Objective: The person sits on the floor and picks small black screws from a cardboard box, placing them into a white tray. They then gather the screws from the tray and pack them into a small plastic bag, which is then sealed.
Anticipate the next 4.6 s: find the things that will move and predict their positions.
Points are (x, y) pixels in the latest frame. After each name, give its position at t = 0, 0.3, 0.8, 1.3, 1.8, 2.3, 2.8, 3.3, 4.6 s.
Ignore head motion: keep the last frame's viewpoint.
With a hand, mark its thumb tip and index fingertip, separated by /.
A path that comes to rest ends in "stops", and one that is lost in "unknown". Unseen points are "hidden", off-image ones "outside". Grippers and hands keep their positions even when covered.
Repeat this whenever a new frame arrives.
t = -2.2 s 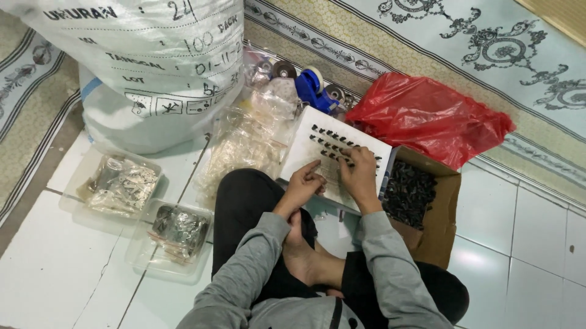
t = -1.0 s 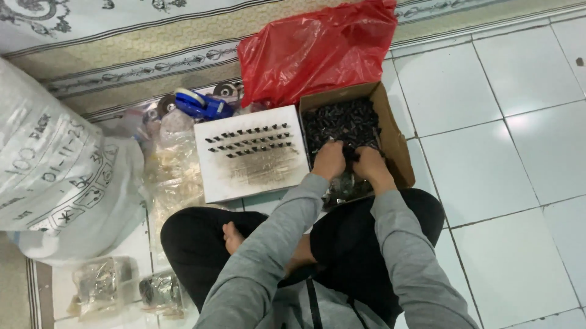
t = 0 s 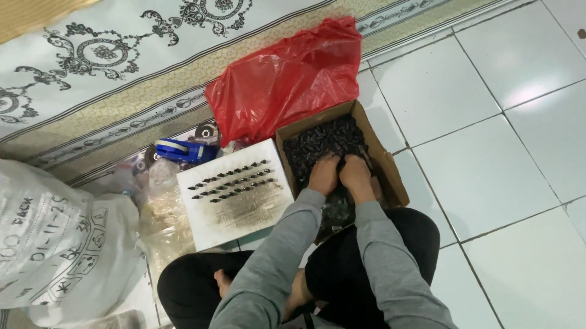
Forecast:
small black screw: hidden hidden (326, 169) (306, 189) (277, 219) (240, 256) (241, 261) (242, 256) (212, 201)
left hand: (332, 167)/(339, 163) (329, 171)/(336, 165) (322, 170)/(326, 166) (325, 171)/(328, 170) (274, 225)/(275, 216) (232, 266)/(231, 256) (234, 267)/(234, 258) (231, 274)/(229, 262) (208, 227)/(197, 211)
right hand: (348, 169)/(347, 160) (337, 168)/(337, 163) (329, 171)/(333, 170) (337, 166)/(341, 170) (304, 199)/(303, 200) (240, 259)/(241, 260) (237, 268)/(237, 268) (247, 260)/(246, 261) (209, 205)/(208, 202)

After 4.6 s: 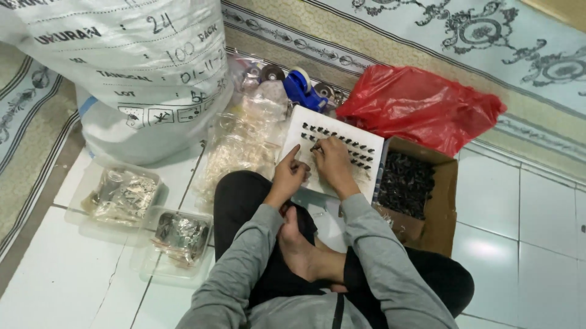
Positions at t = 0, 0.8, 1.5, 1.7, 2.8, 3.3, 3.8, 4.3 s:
left hand: (302, 166)/(298, 147) (307, 169)/(300, 147) (316, 176)/(311, 179) (345, 195)/(336, 203) (390, 196)/(388, 196) (415, 194)/(405, 194) (407, 194)/(403, 193) (395, 199)/(394, 201)
right hand: (316, 151)/(317, 147) (307, 149)/(309, 143) (349, 186)/(349, 182) (372, 218)/(371, 216) (405, 203)/(404, 199) (406, 199)/(402, 198) (404, 199)/(399, 200) (406, 206)/(403, 209)

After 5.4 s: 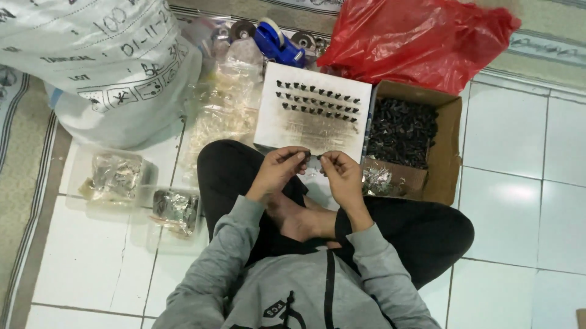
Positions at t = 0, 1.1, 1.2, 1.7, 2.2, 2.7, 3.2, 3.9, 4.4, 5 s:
small black screw: (313, 158) (306, 164) (306, 164) (306, 161) (284, 124) (272, 101) stops
left hand: (304, 154)/(308, 149) (302, 165)/(305, 158) (302, 164)/(305, 157) (306, 161)/(307, 156) (273, 133)/(271, 118) (276, 125)/(270, 105) (276, 126)/(270, 106) (233, 120)/(236, 114) (226, 127)/(228, 131) (202, 119)/(204, 119)
right hand: (323, 157)/(320, 158) (310, 164)/(308, 165) (310, 163)/(308, 164) (308, 161)/(306, 164) (286, 123)/(288, 121) (274, 101)/(276, 99) (275, 105)/(276, 100) (305, 197)/(304, 195) (311, 193)/(311, 190) (316, 198)/(316, 194)

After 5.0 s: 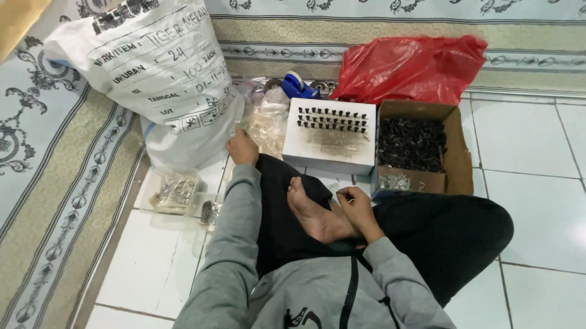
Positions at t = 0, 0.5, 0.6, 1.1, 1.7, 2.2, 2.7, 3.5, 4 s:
small clear plastic bag: (256, 128) (272, 147) (288, 154) (323, 178) (339, 195) (337, 166) (343, 173) (346, 164) (341, 174)
left hand: (246, 137)/(247, 138) (238, 137)/(240, 135) (246, 139)/(248, 138) (284, 158)/(280, 152) (336, 184)/(336, 184) (332, 168)/(333, 165) (338, 172)/(340, 174) (343, 172)/(346, 171) (335, 167)/(336, 164)
right hand: (339, 195)/(339, 192) (336, 186)/(339, 180) (342, 176)/(344, 170) (351, 181)/(353, 187) (342, 184)/(345, 188) (356, 176)/(357, 170) (351, 176)/(351, 170) (361, 166)/(367, 157) (353, 171)/(353, 166)

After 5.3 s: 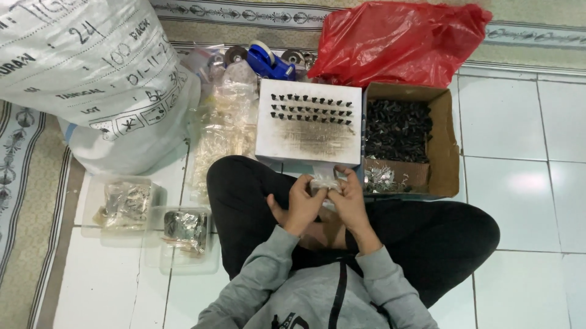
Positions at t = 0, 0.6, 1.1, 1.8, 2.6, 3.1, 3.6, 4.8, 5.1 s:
small clear plastic bag: (323, 183) (325, 191) (334, 195) (342, 191) (331, 146) (330, 144) (327, 142) stops
small black screw: (348, 122) (348, 122) (348, 122) (348, 122) (348, 122) (343, 123) (332, 131) hidden hidden
small bunch of black screws: (349, 109) (349, 109) (349, 109) (349, 109) (349, 109) (349, 109) (349, 109) (336, 125) hidden
left hand: (323, 189)/(319, 186) (312, 188)/(310, 182) (325, 198)/(324, 186) (341, 207)/(334, 172) (339, 157)/(322, 137) (336, 153)/(321, 133) (336, 152)/(321, 132) (334, 148)/(318, 129) (334, 147)/(319, 129)
right hand: (330, 195)/(336, 168) (334, 196)/(341, 176) (341, 189)/(344, 188) (355, 180)/(355, 175) (352, 127)/(356, 119) (347, 123)/(347, 120) (337, 127)/(335, 126) (335, 131)/(334, 120) (344, 127)/(341, 116)

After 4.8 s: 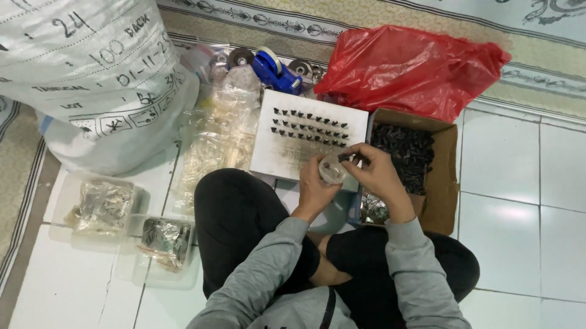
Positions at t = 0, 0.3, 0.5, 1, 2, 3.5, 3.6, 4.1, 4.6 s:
small clear plastic bag: (331, 170) (332, 170) (331, 171) (332, 170) (330, 169) (327, 173) (327, 171) (312, 162) (313, 160)
small bunch of black screws: (336, 133) (336, 133) (336, 133) (336, 133) (336, 133) (323, 165) (321, 169) hidden hidden
left hand: (339, 180)/(325, 158) (339, 179)/(326, 158) (340, 181)/(325, 159) (339, 181)/(323, 159) (337, 181)/(323, 157) (333, 181)/(322, 157) (336, 179)/(322, 155) (324, 169)/(299, 150) (324, 169)/(299, 146)
right hand: (344, 164)/(343, 152) (352, 159)/(351, 147) (346, 154)/(353, 132) (350, 135)/(352, 124) (346, 151)/(348, 138) (327, 171)/(318, 161) (334, 165)/(325, 157) (328, 148)/(332, 126) (333, 129)/(333, 113)

